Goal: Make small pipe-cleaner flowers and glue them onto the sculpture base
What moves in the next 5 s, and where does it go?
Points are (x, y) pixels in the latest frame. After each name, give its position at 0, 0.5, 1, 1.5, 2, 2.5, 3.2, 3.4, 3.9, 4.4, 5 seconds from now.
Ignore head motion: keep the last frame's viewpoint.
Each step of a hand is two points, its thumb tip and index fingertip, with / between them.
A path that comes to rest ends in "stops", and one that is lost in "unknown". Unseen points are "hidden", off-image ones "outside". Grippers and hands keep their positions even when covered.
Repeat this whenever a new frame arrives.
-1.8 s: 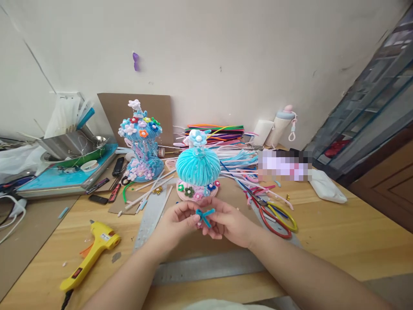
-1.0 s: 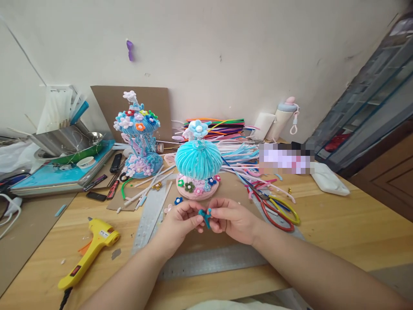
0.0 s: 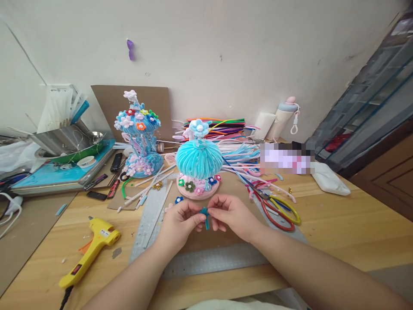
teal pipe-cleaner flower: (206, 214) (206, 215) (208, 220) (205, 213) (206, 214) (210, 225) (207, 224) (206, 218) (205, 215) (201, 209) (203, 209)
left hand: (207, 215)/(201, 213) (206, 216)/(202, 213) (206, 218)/(204, 215) (203, 213)/(200, 212) (204, 214)/(202, 211) (210, 222)/(207, 220) (207, 217)/(205, 218) (204, 214)/(205, 212) (204, 211)/(201, 213) (199, 208)/(198, 209) (204, 213)/(200, 213)
right hand: (207, 210)/(210, 212) (208, 206)/(210, 209) (208, 210)/(210, 213) (207, 207)/(206, 210) (208, 209)/(208, 210) (210, 218)/(211, 219) (207, 219)/(209, 220) (207, 213)/(208, 215) (206, 210)/(205, 210) (210, 202)/(210, 215) (205, 212)/(210, 219)

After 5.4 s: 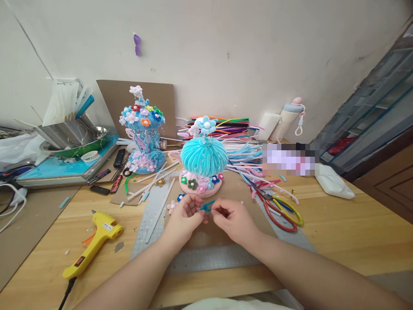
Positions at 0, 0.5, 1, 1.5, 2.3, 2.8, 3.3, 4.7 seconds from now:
teal pipe-cleaner flower: (206, 207) (205, 208) (206, 210) (207, 211) (209, 219) (207, 217) stops
left hand: (210, 209)/(204, 204) (212, 212)/(209, 218) (212, 213)/(207, 222) (211, 214)/(207, 226) (212, 219)/(207, 232) (206, 210)/(203, 225) (205, 209)/(202, 223) (207, 210)/(204, 221)
right hand: (213, 212)/(212, 219) (212, 214)/(210, 220) (211, 216)/(210, 224) (215, 212)/(217, 217) (209, 227)/(198, 212) (210, 222)/(202, 213) (211, 217)/(205, 215) (212, 220)/(213, 228)

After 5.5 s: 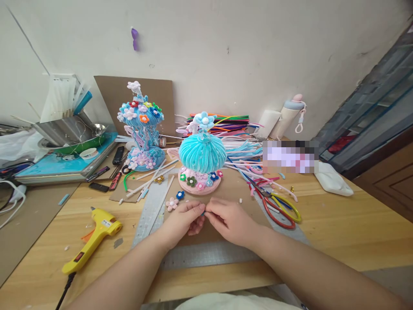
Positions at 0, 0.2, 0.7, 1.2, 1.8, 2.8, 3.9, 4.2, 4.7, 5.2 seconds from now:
teal pipe-cleaner flower: (205, 213) (205, 211) (203, 206) (203, 215) (203, 211) (204, 200) (208, 201) (206, 204) (205, 206) (205, 209)
left hand: (206, 203)/(203, 219) (207, 206)/(202, 218) (207, 208)/(204, 221) (205, 204)/(205, 220) (201, 201)/(203, 218) (205, 208)/(203, 204) (200, 211)/(207, 212) (202, 214)/(207, 217) (203, 206)/(202, 203) (202, 211)/(203, 205)
right hand: (208, 214)/(210, 222) (208, 212)/(212, 220) (207, 211)/(212, 217) (210, 215)/(209, 221) (210, 212)/(205, 214) (210, 203)/(212, 206) (209, 202)/(213, 212) (208, 203)/(211, 213) (205, 206)/(207, 216) (206, 208)/(211, 218)

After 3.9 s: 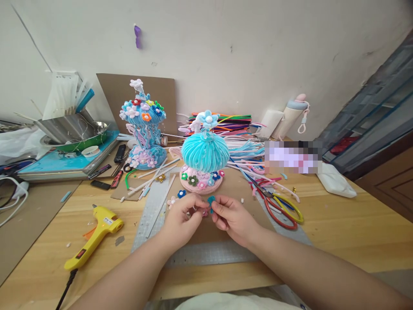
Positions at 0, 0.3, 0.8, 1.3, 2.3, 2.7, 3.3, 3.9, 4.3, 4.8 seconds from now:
teal pipe-cleaner flower: (211, 201) (209, 204) (208, 206) (208, 208) (207, 207) (206, 205) (207, 207) (203, 206) (203, 206) (205, 201)
left hand: (202, 210)/(210, 211) (205, 213)/(209, 217) (206, 205)/(204, 202) (205, 211)/(206, 205) (202, 211)/(205, 207) (202, 211)/(205, 205) (202, 211)/(205, 205) (200, 209)/(203, 207) (200, 209)/(204, 205) (204, 207)/(205, 198)

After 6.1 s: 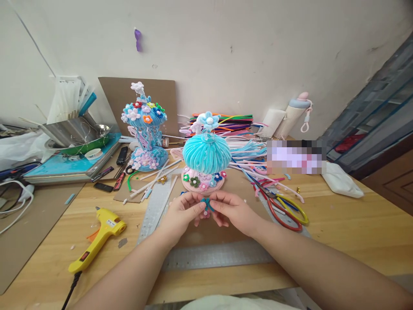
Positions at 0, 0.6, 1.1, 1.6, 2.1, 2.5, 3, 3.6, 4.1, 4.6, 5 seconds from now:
teal pipe-cleaner flower: (206, 204) (208, 204) (209, 206) (209, 206) (214, 217) (212, 223) (212, 227) (219, 226) (239, 208) (252, 195) (253, 198)
scissors with red and yellow handles: (279, 203) (273, 200) (277, 201) (268, 216) (253, 241) (245, 232) (246, 229) (241, 236) (267, 245) (276, 235) (283, 227)
left hand: (207, 203)/(205, 202) (206, 208)/(204, 204) (206, 209)/(204, 205) (207, 210)/(204, 206) (210, 218)/(214, 216) (207, 221)/(214, 217) (208, 224)/(214, 219) (214, 227)/(215, 220) (240, 211)/(236, 211) (255, 195)/(254, 196) (253, 197)/(253, 199)
right hand: (209, 201)/(211, 210) (273, 204)/(272, 205) (290, 210)/(287, 206) unknown

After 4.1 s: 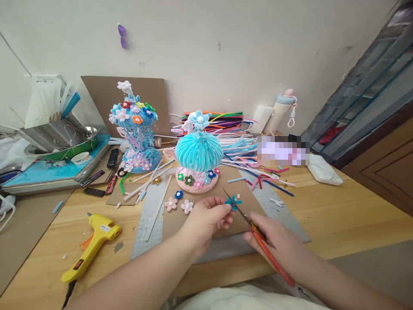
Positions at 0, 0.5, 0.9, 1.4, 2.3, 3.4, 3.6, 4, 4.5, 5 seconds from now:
teal pipe-cleaner flower: (232, 203) (244, 189) (245, 193) (248, 194) (234, 196) (200, 206) (200, 206) (201, 206) (200, 204) (202, 208)
scissors with red and yellow handles: (259, 236) (268, 225) (274, 217) (277, 223) (268, 192) (258, 188) stops
left hand: (234, 206)/(230, 206) (247, 189)/(246, 191) (245, 192)/(246, 193) (247, 195)/(250, 196) (235, 197)/(232, 194) (204, 206)/(200, 207) (203, 206)/(201, 206) (205, 209)/(201, 207) (204, 207)/(202, 203) (207, 218)/(205, 204)

